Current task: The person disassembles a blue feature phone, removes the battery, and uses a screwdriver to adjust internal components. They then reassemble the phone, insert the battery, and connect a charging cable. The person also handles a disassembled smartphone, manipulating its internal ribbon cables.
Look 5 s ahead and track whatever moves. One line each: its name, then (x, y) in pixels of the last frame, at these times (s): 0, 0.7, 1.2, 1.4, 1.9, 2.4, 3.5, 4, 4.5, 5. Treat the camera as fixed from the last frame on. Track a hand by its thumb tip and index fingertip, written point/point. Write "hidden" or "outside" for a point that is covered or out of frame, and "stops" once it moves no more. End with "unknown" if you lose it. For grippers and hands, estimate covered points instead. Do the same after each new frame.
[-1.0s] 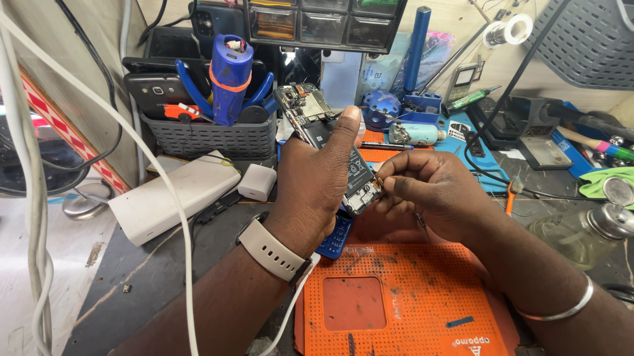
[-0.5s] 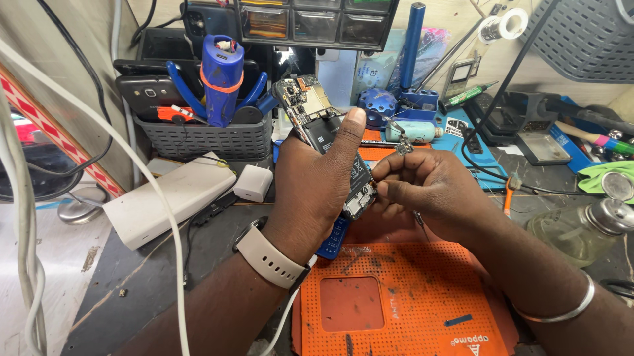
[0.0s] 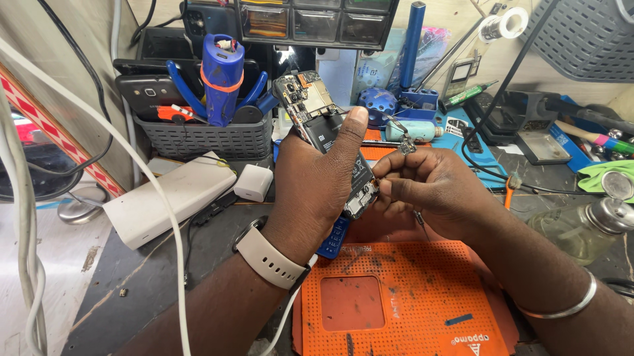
disassembled smartphone with ribbon cable: (326, 145) (327, 143) (331, 143) (333, 143) (338, 142) (343, 144) (360, 148) (358, 151) (328, 145) (322, 145)
left hand: (364, 115)/(356, 135) (361, 114)/(354, 134) (372, 119)/(360, 140) (377, 121)/(363, 143) (384, 126)/(367, 143) (390, 131)/(373, 141) (404, 144)/(388, 149) (403, 143)/(390, 147) (366, 121)/(358, 136) (354, 114)/(350, 134)
right hand: (387, 183)/(376, 177) (394, 178)/(380, 172) (386, 188)/(374, 178) (383, 190)/(373, 181) (384, 194)/(374, 182) (386, 194)/(377, 186) (397, 201)/(396, 198) (397, 203)/(395, 198) (381, 190)/(380, 184) (383, 193)/(381, 187)

